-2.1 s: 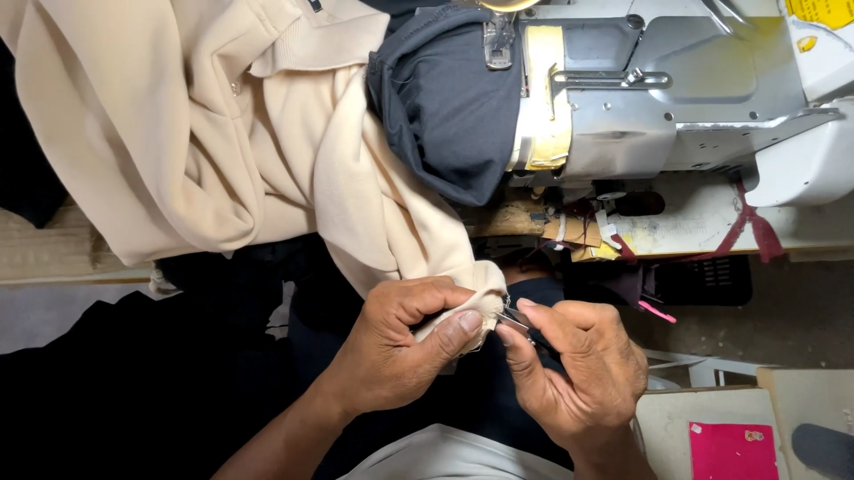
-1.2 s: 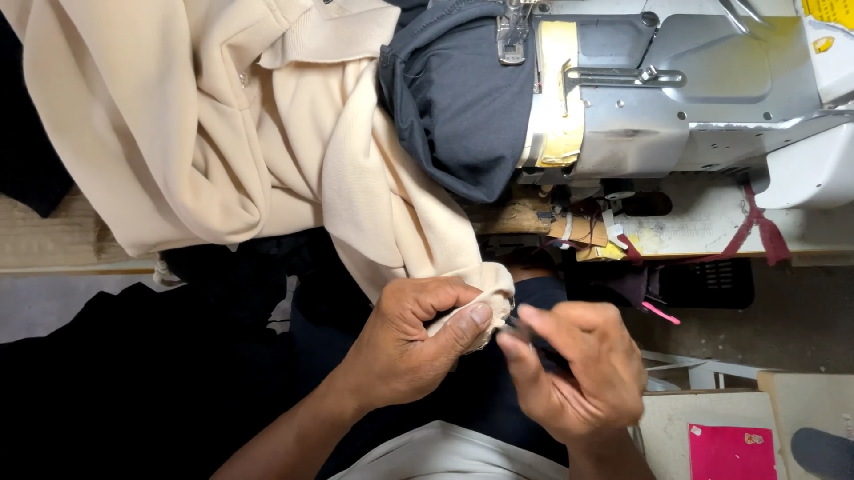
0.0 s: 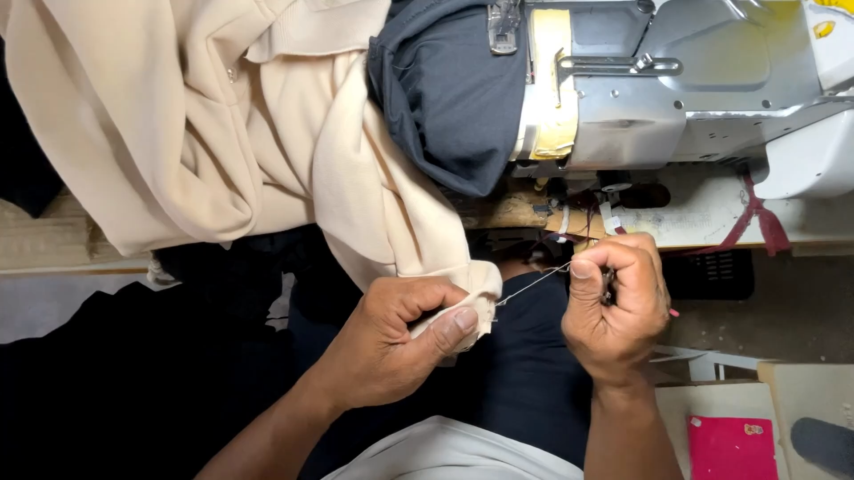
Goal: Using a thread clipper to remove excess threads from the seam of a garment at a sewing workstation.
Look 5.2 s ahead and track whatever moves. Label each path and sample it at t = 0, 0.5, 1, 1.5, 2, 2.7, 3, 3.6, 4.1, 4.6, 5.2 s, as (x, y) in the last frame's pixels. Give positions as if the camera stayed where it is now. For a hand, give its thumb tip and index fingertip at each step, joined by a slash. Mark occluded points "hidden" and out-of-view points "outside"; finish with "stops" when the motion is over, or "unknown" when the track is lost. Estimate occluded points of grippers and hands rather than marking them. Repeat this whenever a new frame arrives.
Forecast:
cream sweatshirt: (272, 137) (270, 139) (270, 134) (265, 131) (264, 132) (250, 143) (269, 139) (252, 143) (258, 147) (246, 143) (252, 142)
black metal thread clipper: (607, 283) (594, 258) (592, 253) (579, 293) (578, 257) (497, 310) (502, 289) (549, 233) (473, 224) (483, 343) (525, 377)
left hand: (467, 318)/(470, 338) (435, 334)/(453, 319) (391, 311)/(409, 303) (350, 247)/(370, 228) (346, 211)/(356, 192) (391, 331)/(398, 328) (393, 369)/(389, 362) (428, 377)/(438, 351) (413, 351)/(430, 348) (430, 339)/(453, 340) (440, 332)/(456, 332)
right hand: (574, 254)/(583, 259) (544, 257)/(549, 252) (556, 262)/(548, 270) (538, 293)/(537, 299) (548, 261)/(533, 263) (459, 327)/(464, 290) (485, 286)/(481, 264) (516, 232)/(522, 218) (459, 228)/(459, 213) (442, 344)/(447, 307) (476, 363)/(495, 339)

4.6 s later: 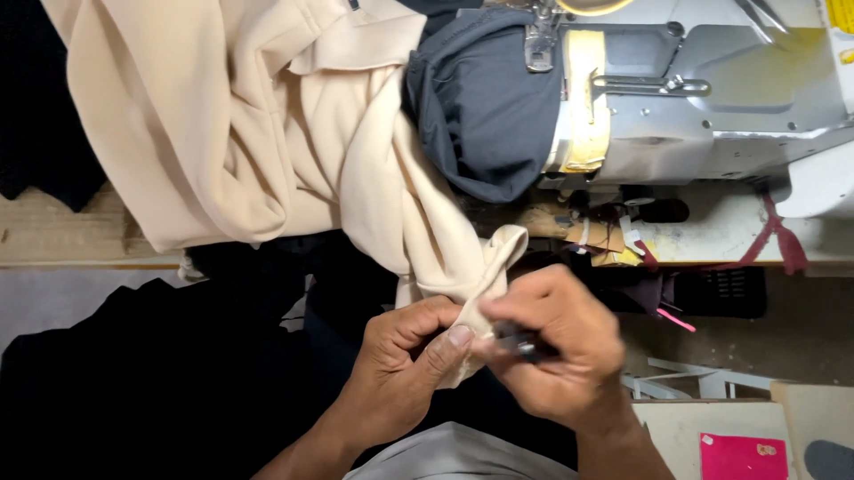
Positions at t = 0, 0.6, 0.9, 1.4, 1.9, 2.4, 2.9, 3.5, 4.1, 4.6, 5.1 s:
cream sweatshirt: (300, 137) (307, 136) (320, 124) (302, 104) (310, 111) (309, 113) (315, 114) (323, 114) (324, 112) (325, 109) (339, 106)
black metal thread clipper: (520, 344) (561, 379) (559, 348) (631, 242) (612, 214) (605, 297) (691, 280) (666, 249) (618, 277) (613, 288) (605, 278)
left hand: (467, 337)/(488, 340) (477, 331)/(492, 332) (472, 254)/(481, 239) (451, 237)/(467, 220) (466, 223)/(479, 200) (478, 229)/(485, 197) (499, 249)/(502, 215) (489, 249)/(493, 219) (520, 255)/(502, 221) (542, 242)/(517, 217) (546, 245)/(521, 238)
right hand: (478, 343)/(486, 307) (511, 363)/(531, 341) (511, 361)/(548, 301) (608, 228)/(629, 210) (595, 197)/(611, 183) (552, 269)/(588, 244) (647, 241)/(646, 238) (616, 232)/(620, 221) (591, 254)/(604, 239) (580, 283)/(606, 264) (572, 270)/(594, 248)

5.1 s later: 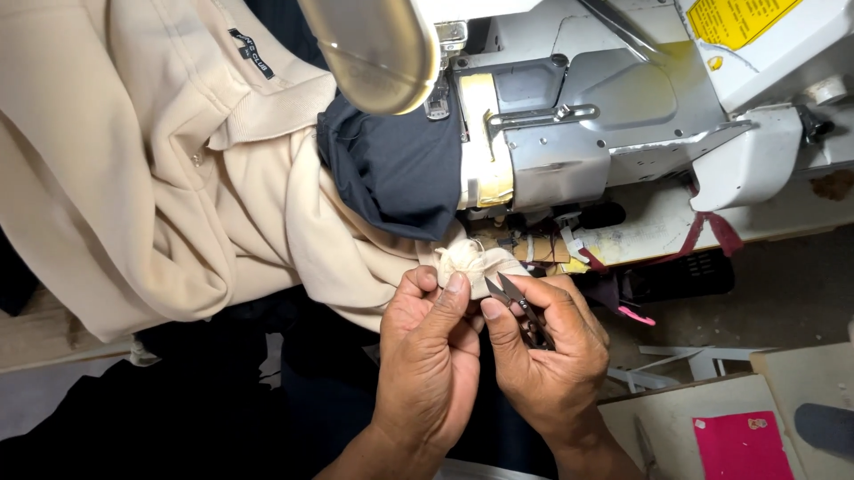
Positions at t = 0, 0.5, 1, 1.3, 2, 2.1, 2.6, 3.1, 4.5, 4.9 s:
black metal thread clipper: (520, 309) (518, 306) (516, 305) (515, 303) (535, 297) (580, 291) (539, 321) (579, 277) (573, 307) (546, 308)
left hand: (458, 287)/(439, 282) (458, 287)/(439, 282) (460, 289)/(441, 283) (460, 289)/(441, 289) (461, 302)/(436, 306) (457, 299)/(432, 304) (454, 291)/(430, 300) (458, 292)/(435, 296) (477, 292)/(454, 267) (483, 286)/(453, 271)
right hand: (489, 307)/(506, 282) (484, 305)/(502, 280) (484, 304)/(498, 277) (488, 307)/(501, 283) (491, 287)/(489, 288) (534, 284)/(529, 283) (474, 312)/(506, 278) (542, 267)/(545, 260) (531, 308)/(552, 254) (517, 305)/(535, 269)

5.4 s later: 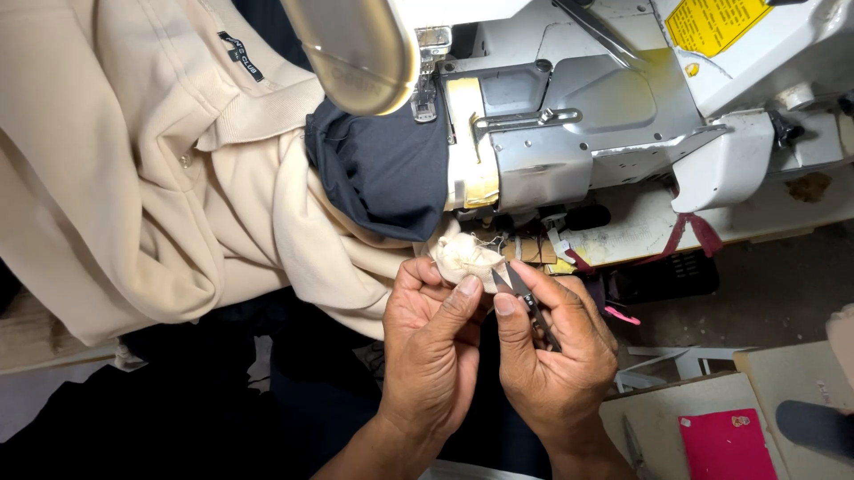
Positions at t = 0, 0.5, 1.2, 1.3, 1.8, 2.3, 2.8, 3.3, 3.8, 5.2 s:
cream sweatshirt: (218, 200) (218, 195) (209, 214) (212, 214) (213, 214) (213, 219) (217, 220) (218, 221) (216, 221) (229, 216)
black metal thread clipper: (526, 301) (561, 310) (495, 362) (490, 360) (477, 364) (472, 361) (466, 354) (467, 363) (465, 361) (593, 331)
left hand: (469, 289)/(439, 277) (479, 311)/(450, 285) (418, 370)/(406, 334) (413, 370)/(407, 335) (413, 369)/(410, 329) (415, 367)/(408, 330) (413, 372)/(412, 337) (424, 364)/(407, 336) (424, 366)/(406, 335) (411, 366)/(412, 334)
right hand: (503, 300)/(518, 268) (523, 311)/(556, 269) (454, 368)/(470, 318) (450, 371)/(466, 322) (454, 368)/(466, 336) (454, 364)/(467, 333) (444, 363)/(456, 329) (449, 366)/(464, 337) (449, 363)/(456, 335) (555, 342)/(576, 278)

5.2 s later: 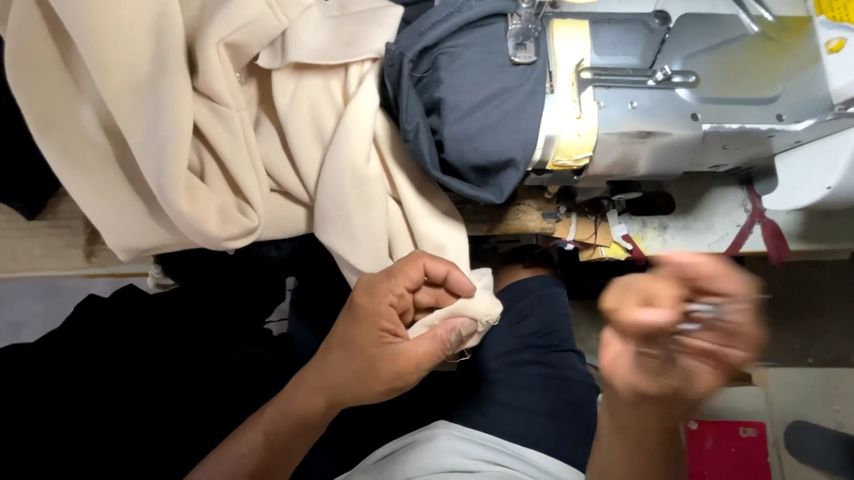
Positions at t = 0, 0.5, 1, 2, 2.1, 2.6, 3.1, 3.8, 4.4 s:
cream sweatshirt: (280, 139) (266, 143) (268, 143) (267, 145) (265, 146) (264, 146) (266, 146) (263, 143) (260, 152)
black metal thread clipper: (697, 317) (554, 318) (561, 325) (515, 344) (539, 355) (532, 349) (545, 350) (592, 300) (508, 354)
left hand: (464, 328)/(467, 296) (456, 345)/(461, 313) (452, 347)/(457, 315) (452, 349)/(454, 315) (450, 348)/(452, 314) (452, 352)/(454, 318) (451, 351)/(452, 317) (444, 352)/(450, 317) (452, 350)/(446, 309)
right hand: (647, 323)/(681, 255) (508, 328)/(510, 331) (514, 323)/(511, 316) (487, 347)/(508, 324) (512, 352)/(529, 335) (484, 336)/(490, 337) (504, 351)/(496, 321) (559, 276)/(558, 285) (487, 353)/(505, 329)

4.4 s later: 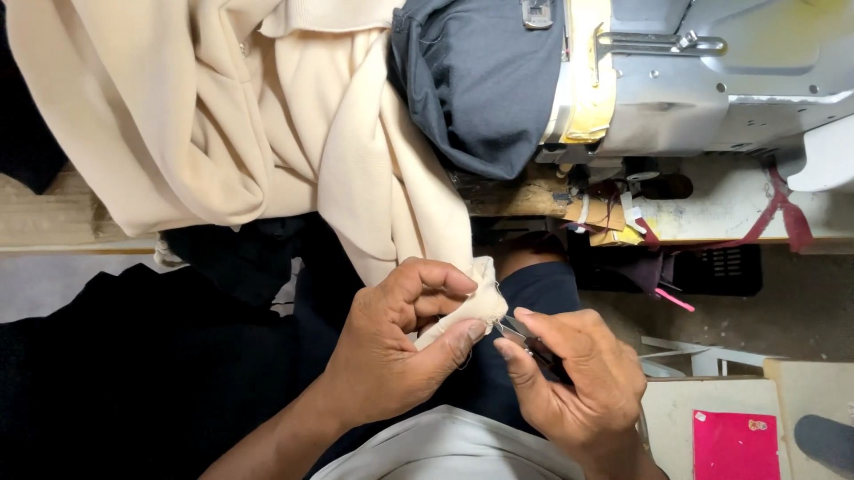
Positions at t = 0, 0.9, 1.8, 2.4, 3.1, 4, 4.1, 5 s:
black metal thread clipper: (527, 341) (541, 330) (569, 299) (530, 331) (528, 328) (653, 287) (582, 300) (547, 322)
left hand: (470, 334)/(466, 292) (472, 334)/(472, 300) (466, 334)/(467, 292) (475, 324)/(471, 282) (478, 326)/(475, 286) (450, 325)/(456, 294) (454, 326)/(459, 292) (456, 336)/(465, 304)
right hand: (505, 340)/(526, 316) (516, 331)/(534, 310) (531, 280)/(533, 290) (507, 334)/(528, 307) (504, 330)/(524, 303) (616, 295)/(654, 230) (543, 296)/(553, 248) (501, 326)/(503, 298)

